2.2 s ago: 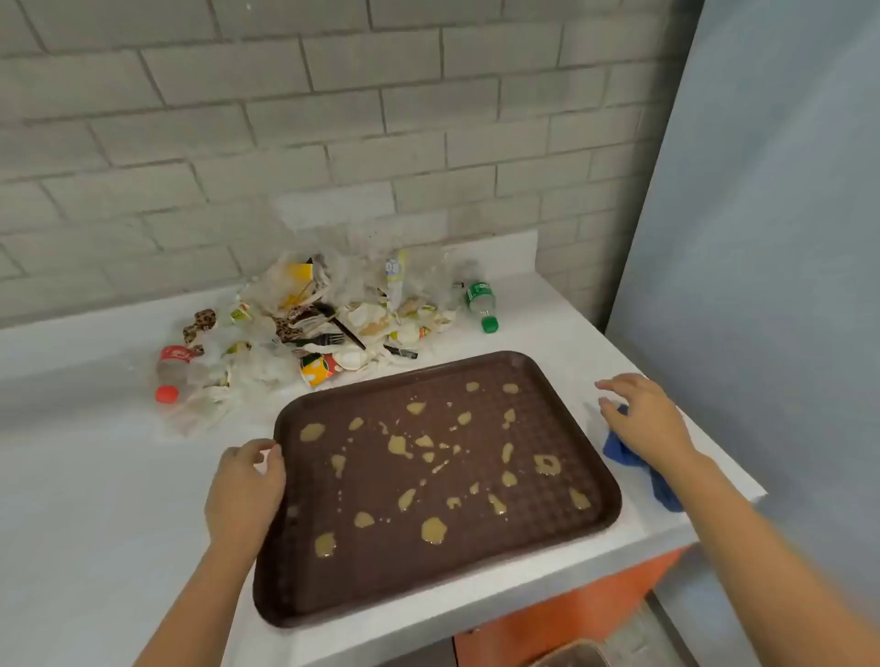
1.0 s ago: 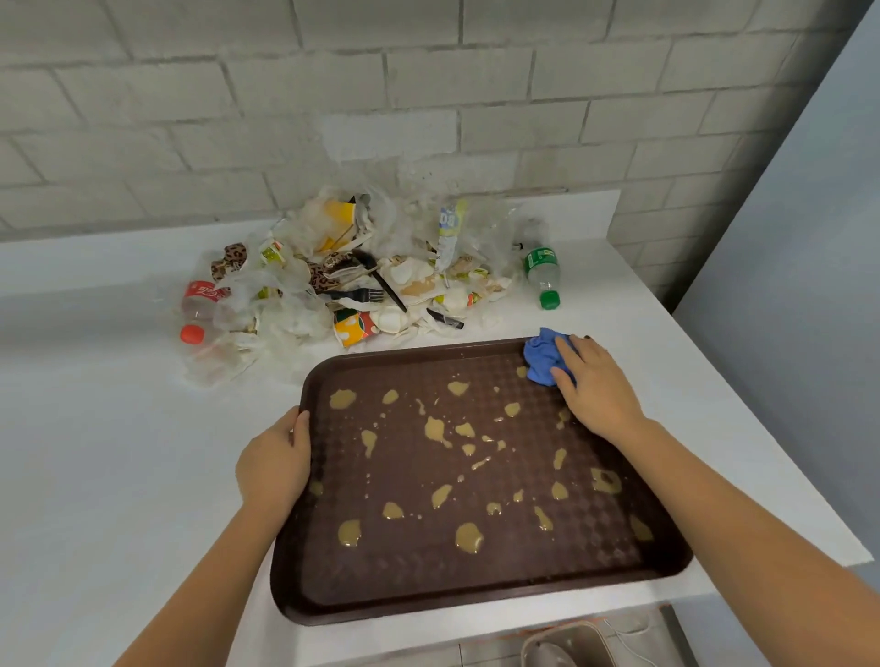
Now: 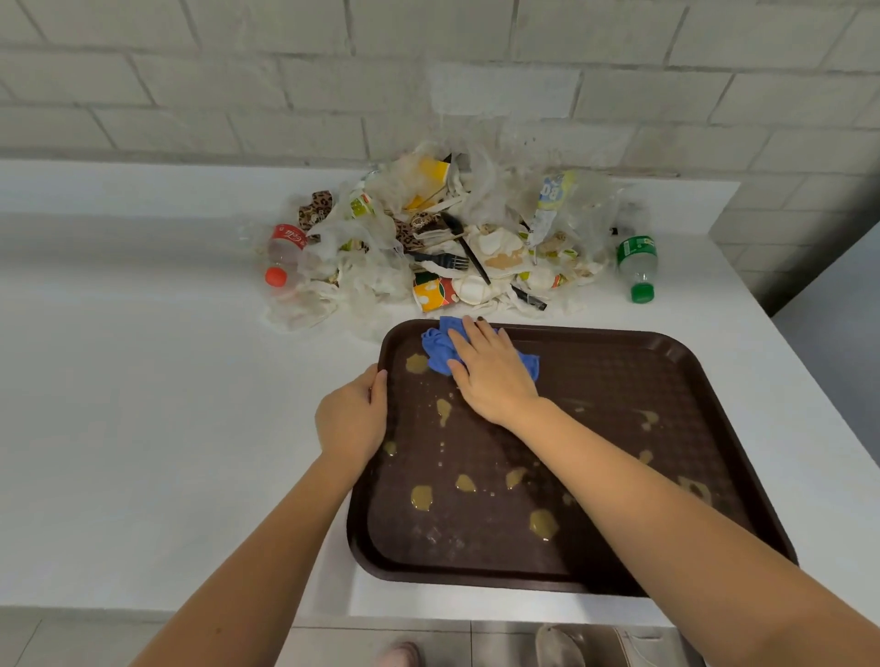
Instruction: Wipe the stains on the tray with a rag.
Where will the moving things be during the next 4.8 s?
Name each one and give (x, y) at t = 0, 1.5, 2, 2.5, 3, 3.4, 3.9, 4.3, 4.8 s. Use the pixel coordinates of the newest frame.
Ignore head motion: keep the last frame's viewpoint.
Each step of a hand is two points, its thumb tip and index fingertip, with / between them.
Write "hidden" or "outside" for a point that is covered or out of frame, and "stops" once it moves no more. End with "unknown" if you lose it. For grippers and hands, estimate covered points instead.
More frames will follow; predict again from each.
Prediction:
blue rag: (467, 352) (506, 400) (641, 407) (647, 418) (532, 420) (428, 421) (421, 472) (515, 446) (671, 437)
left hand: (377, 367)/(386, 371) (375, 368)/(375, 371) (377, 371)/(376, 374) (377, 370)/(375, 372) (374, 369)/(372, 371) (373, 369)/(371, 379) stops
right hand: (451, 357)/(453, 324) (498, 410)/(479, 384) (631, 415)/(621, 384) (646, 427)/(634, 386) (517, 418)/(506, 383) (406, 421)/(394, 388) (393, 497)/(383, 459) (504, 458)/(487, 429) (657, 441)/(653, 411)

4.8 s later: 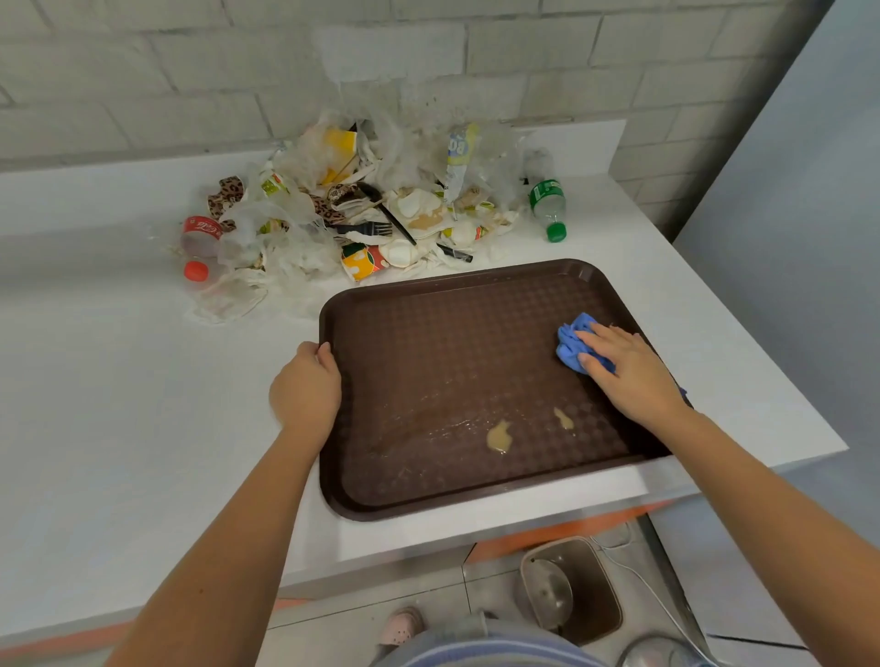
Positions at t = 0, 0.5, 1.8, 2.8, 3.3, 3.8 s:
blue rag: (594, 351) (553, 374) (528, 432) (499, 418) (454, 411) (447, 391)
right hand: (583, 356)/(577, 332) (538, 367)/(538, 340) (518, 450)/(494, 428) (509, 360)/(497, 331) (461, 435)/(441, 406) (447, 406)/(436, 394)

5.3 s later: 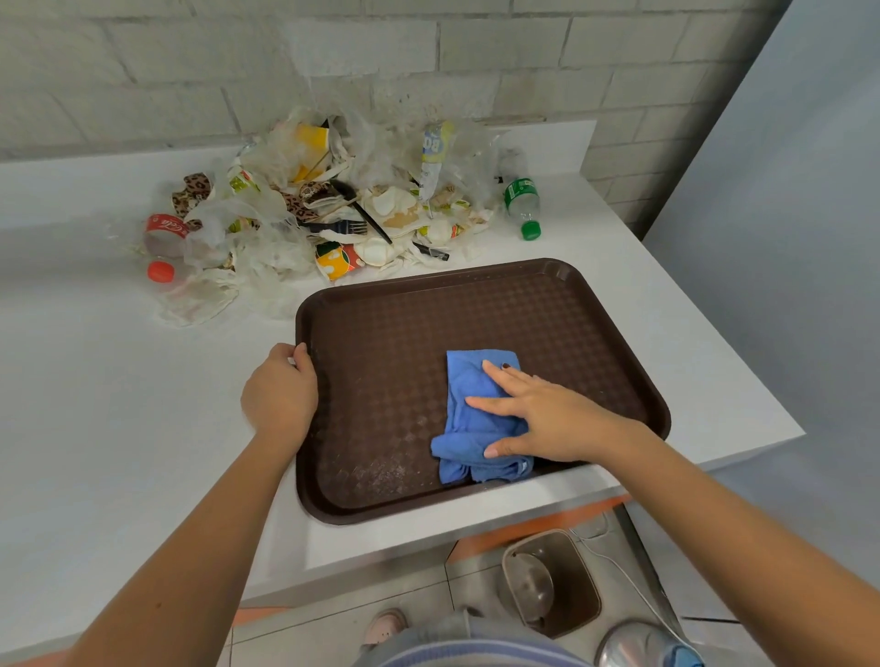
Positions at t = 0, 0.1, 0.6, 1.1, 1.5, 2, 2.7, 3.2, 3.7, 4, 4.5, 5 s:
brown plastic tray: (467, 382) (468, 382) (471, 383) (467, 374) (473, 373) (477, 370) (474, 369) (467, 374) (463, 374) (464, 375) (464, 361) (463, 362)
blue rag: (481, 417) (496, 409) (571, 398) (534, 336) (508, 306) (402, 334) (387, 378) (462, 396) (571, 366) (535, 363) (494, 299) (380, 351)
left hand: (297, 343)/(288, 350) (297, 343)/(288, 350) (295, 344)/(289, 351) (296, 345)/(296, 368) (298, 344)/(295, 363) (297, 344)/(295, 366) (269, 344)/(263, 328) (300, 345)/(282, 328) (295, 342)/(280, 331) (298, 342)/(284, 332) (300, 344)/(286, 326) (288, 342)/(284, 332)
right hand: (483, 450)/(465, 392) (494, 437)/(482, 382) (560, 428)/(581, 364) (495, 308)/(537, 275) (474, 282)/(502, 254) (360, 316)/(375, 278) (337, 418)/(307, 375) (434, 407)/(404, 386) (561, 356)/(574, 322) (520, 341)/(524, 307) (481, 286)/(485, 255) (352, 356)/(340, 321)

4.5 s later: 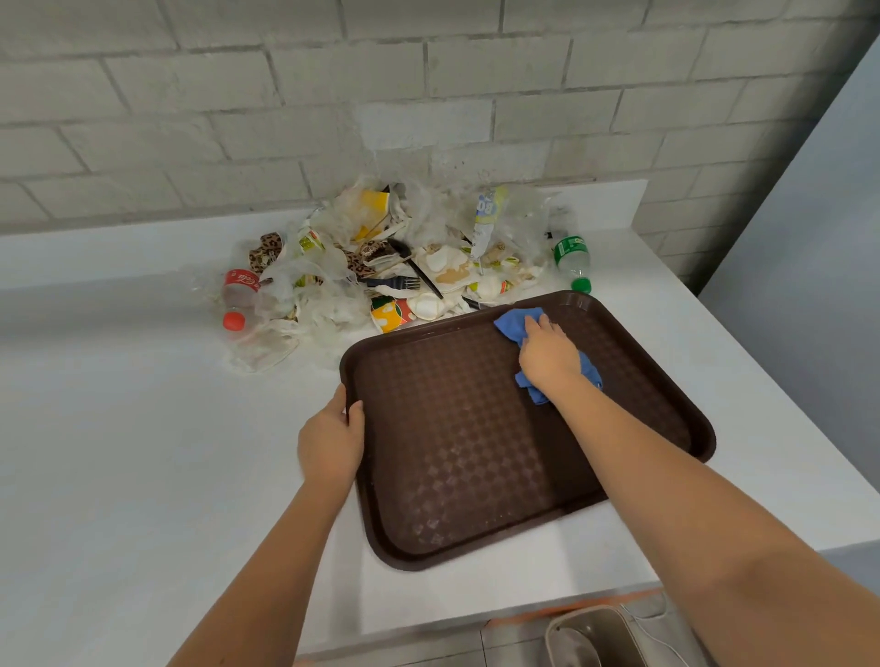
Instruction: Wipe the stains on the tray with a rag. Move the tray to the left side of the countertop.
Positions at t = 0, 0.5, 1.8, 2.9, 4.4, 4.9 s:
brown plastic tray: (512, 419) (510, 420) (497, 417) (226, 384) (80, 356) (80, 356)
blue rag: (542, 355) (427, 405) (790, 469) hidden hidden hidden
left hand: (353, 397)/(340, 378) (342, 394)/(338, 382) (368, 456)/(354, 464) outside outside (158, 282)/(166, 268)
right hand: (529, 342)/(533, 311) (401, 410)/(391, 375) (709, 403)/(713, 382) (340, 353)/(345, 343) (160, 316)/(187, 298) (228, 310)/(256, 275)

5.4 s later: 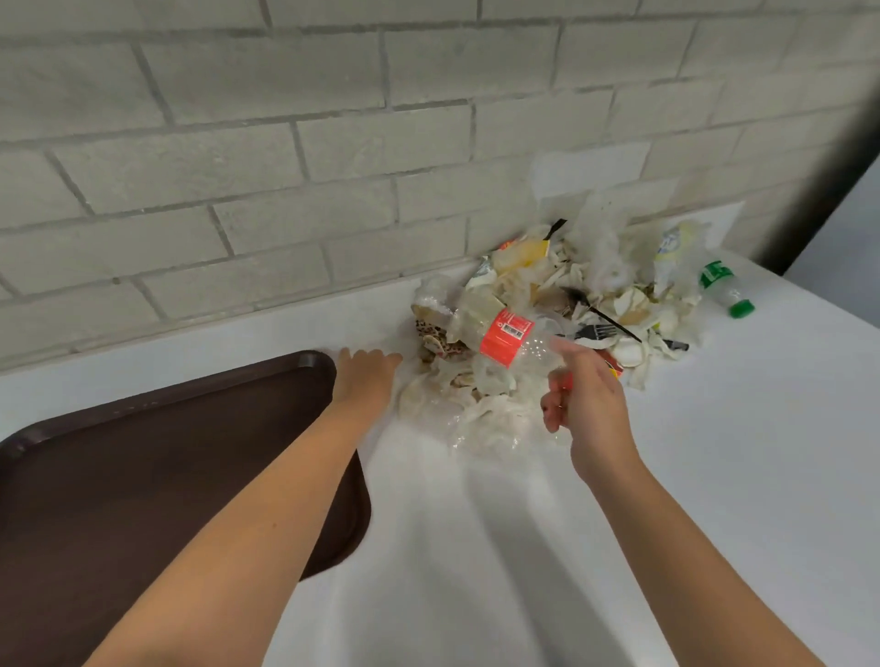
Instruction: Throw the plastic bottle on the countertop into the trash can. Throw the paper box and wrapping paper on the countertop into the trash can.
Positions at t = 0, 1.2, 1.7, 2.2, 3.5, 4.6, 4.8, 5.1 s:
clear bottle with red label: (495, 331) (721, 367) (767, 382) (841, 438) outside stops
clear bottle with green label: (718, 279) (718, 279) (713, 267) (724, 285) outside stops
left hand: (374, 371)/(399, 349) (656, 401)/(647, 361) (741, 298)/(762, 282) (773, 312)/(791, 294) outside (661, 383)/(664, 370) (643, 370)/(628, 357) (597, 366)/(591, 347)
right hand: (560, 353)/(544, 345) outside outside outside outside (714, 347)/(701, 341) (658, 353)/(643, 339) (630, 361)/(621, 328)

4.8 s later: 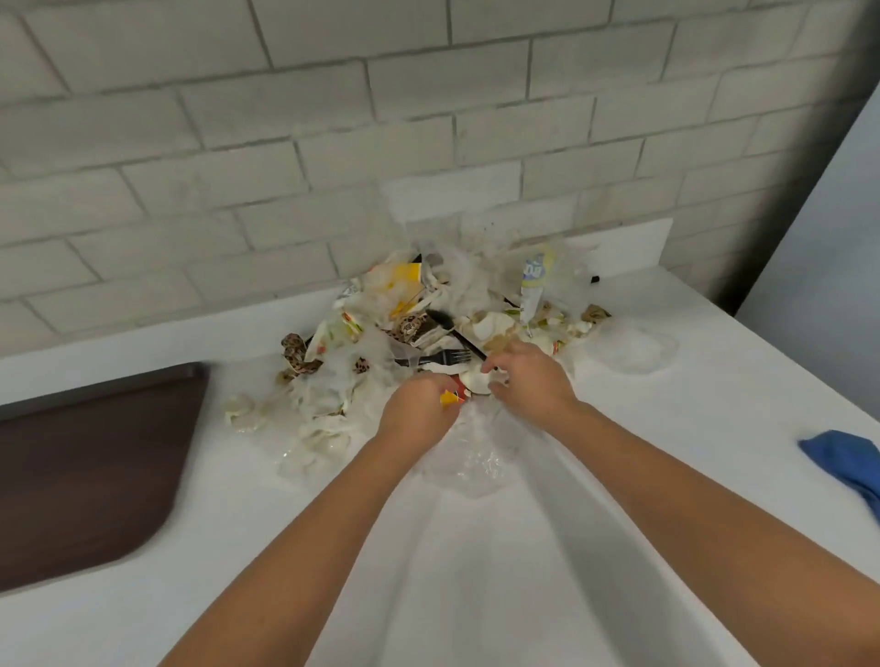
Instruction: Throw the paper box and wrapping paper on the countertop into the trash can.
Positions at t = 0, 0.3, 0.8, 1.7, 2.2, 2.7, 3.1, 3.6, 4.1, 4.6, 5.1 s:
red and yellow paper box: (451, 392) (456, 384) (436, 364) (648, 515) outside outside outside stops
flattened white paper wrapper: (478, 380) (482, 376) (488, 369) (757, 533) outside outside stops
stained white paper box: (495, 331) (495, 331) (495, 331) (495, 331) (495, 331) (495, 331) (495, 331) (495, 331) (509, 354) (601, 371) outside
leopard-print paper wrapper: (411, 327) (411, 327) (411, 327) (411, 327) (411, 327) (411, 327) (411, 327) (411, 327) (433, 332) (434, 311) (763, 559)
left hand: (460, 399)/(457, 384) (437, 391)/(443, 371) (414, 350)/(421, 345) (656, 502)/(683, 498) outside outside outside (567, 476)/(576, 458) (433, 342)/(428, 314) (442, 327)/(426, 291) (800, 563)/(810, 562)
right hand: (492, 382)/(484, 366) (482, 388)/(483, 353) (486, 388)/(498, 367) (846, 537)/(826, 517) outside outside outside (610, 435)/(608, 427) (523, 358)/(536, 370) (609, 343)/(610, 340) outside

